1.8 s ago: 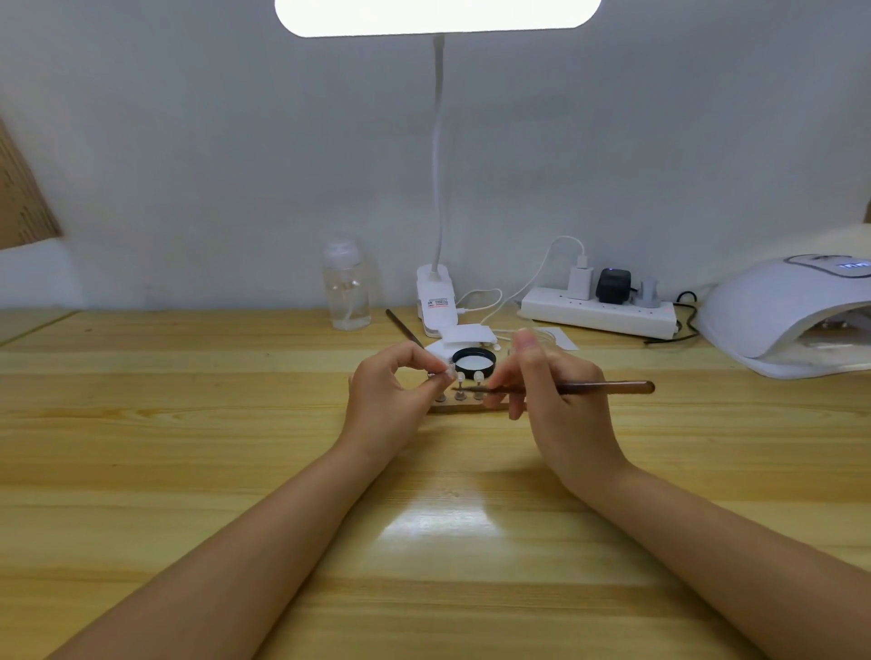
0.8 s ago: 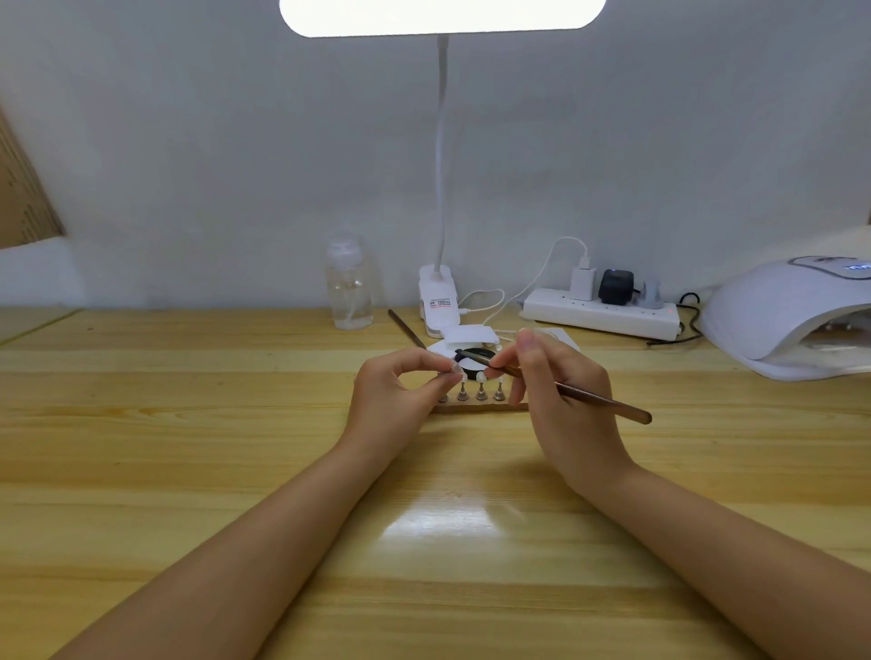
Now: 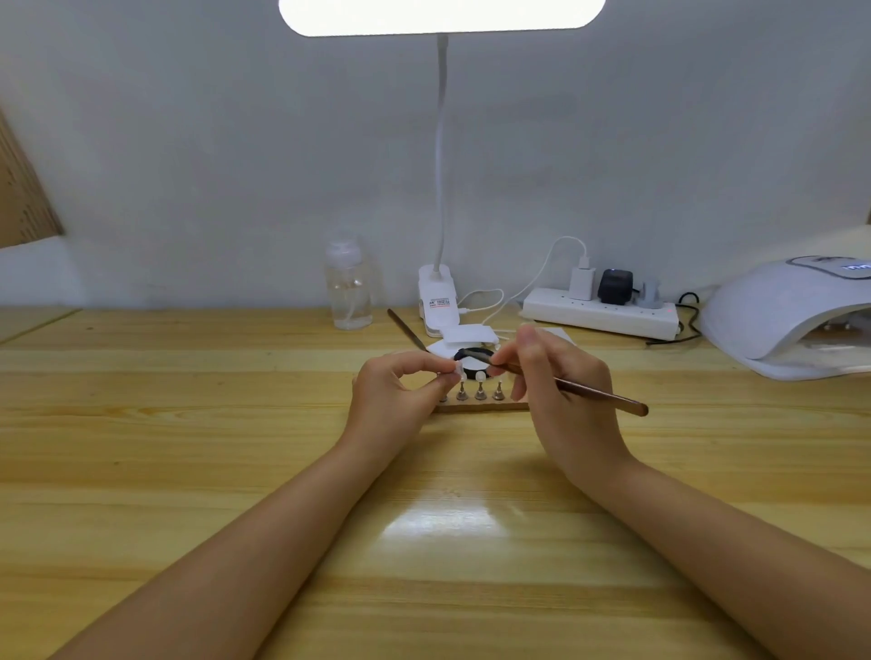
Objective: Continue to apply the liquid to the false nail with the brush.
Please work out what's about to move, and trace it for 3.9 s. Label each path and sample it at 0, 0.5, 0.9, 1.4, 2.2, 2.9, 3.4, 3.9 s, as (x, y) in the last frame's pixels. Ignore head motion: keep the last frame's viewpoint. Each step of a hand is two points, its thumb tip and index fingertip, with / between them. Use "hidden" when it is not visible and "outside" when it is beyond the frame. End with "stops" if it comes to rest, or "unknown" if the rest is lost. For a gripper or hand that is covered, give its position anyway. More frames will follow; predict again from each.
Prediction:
brown-handled nail brush: (558, 384) (556, 386) (565, 386) (575, 379) (556, 372) (578, 372) (529, 406) (550, 398)
left hand: (460, 375)/(466, 366) (461, 373)/(468, 366) (463, 371)/(469, 365) (461, 371)/(465, 363) (485, 390)/(464, 324) (453, 405)/(455, 376) (452, 409)/(451, 397) (451, 408)/(448, 402)
right hand: (517, 324)/(490, 365) (521, 334)/(492, 384) (530, 331)/(496, 383) (548, 308)/(501, 345) (495, 360)/(505, 339) (527, 336)/(512, 353) (470, 368)/(451, 393) (503, 353)/(470, 384)

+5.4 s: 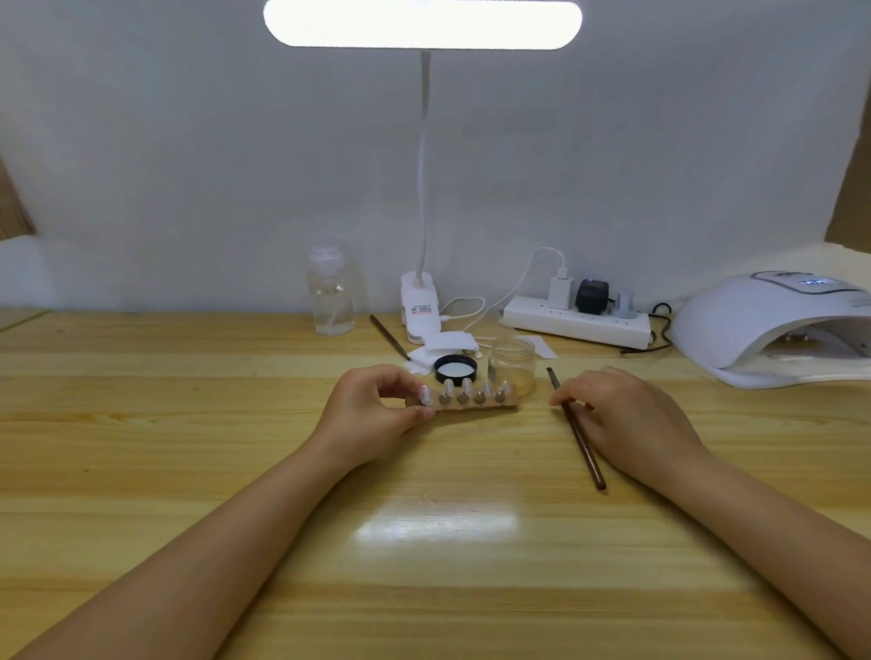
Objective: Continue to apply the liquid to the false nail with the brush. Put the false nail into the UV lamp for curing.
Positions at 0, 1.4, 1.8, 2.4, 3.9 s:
brown-handled nail brush: (576, 429) (552, 420) stops
wooden stand with five false nails: (463, 399) (511, 397) (516, 386) (636, 349) (780, 348)
left hand: (434, 409)/(430, 399) (481, 416)/(486, 372) (487, 406)/(494, 374) (626, 362)/(617, 336) (752, 363)/(764, 340)
right hand: (562, 392)/(538, 387) (541, 415)/(543, 398) (546, 409)/(548, 387) (672, 351)/(671, 324) (823, 346)/(841, 371)

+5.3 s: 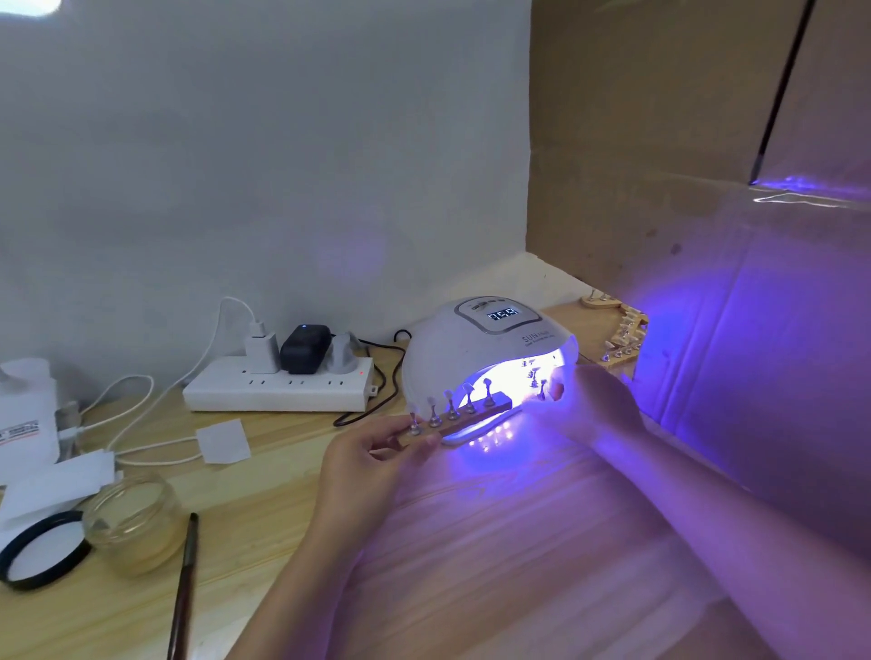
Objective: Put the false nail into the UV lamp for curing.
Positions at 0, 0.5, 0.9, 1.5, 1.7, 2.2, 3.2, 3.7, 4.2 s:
wooden stand with five false nails: (456, 418) (457, 418) (454, 418) (454, 414) (452, 414) (451, 413) (538, 395) hidden hidden
wooden stand with false nails: (536, 385) (625, 403) (601, 375) (607, 360) (610, 358) (612, 349) (623, 348) stops
left hand: (436, 432)/(438, 422) (437, 430)/(429, 417) (436, 429)/(426, 413) (437, 426)/(422, 411) (436, 425)/(420, 411) (436, 424)/(419, 402) (453, 440)/(422, 378) (418, 432)/(428, 387) (419, 442)/(437, 390)
right hand: (531, 395)/(559, 404) (616, 423)/(660, 446) (565, 382)/(604, 404) (570, 384)/(579, 397) (580, 376)/(582, 377) (594, 385)/(596, 381) (574, 390)/(565, 406) unknown

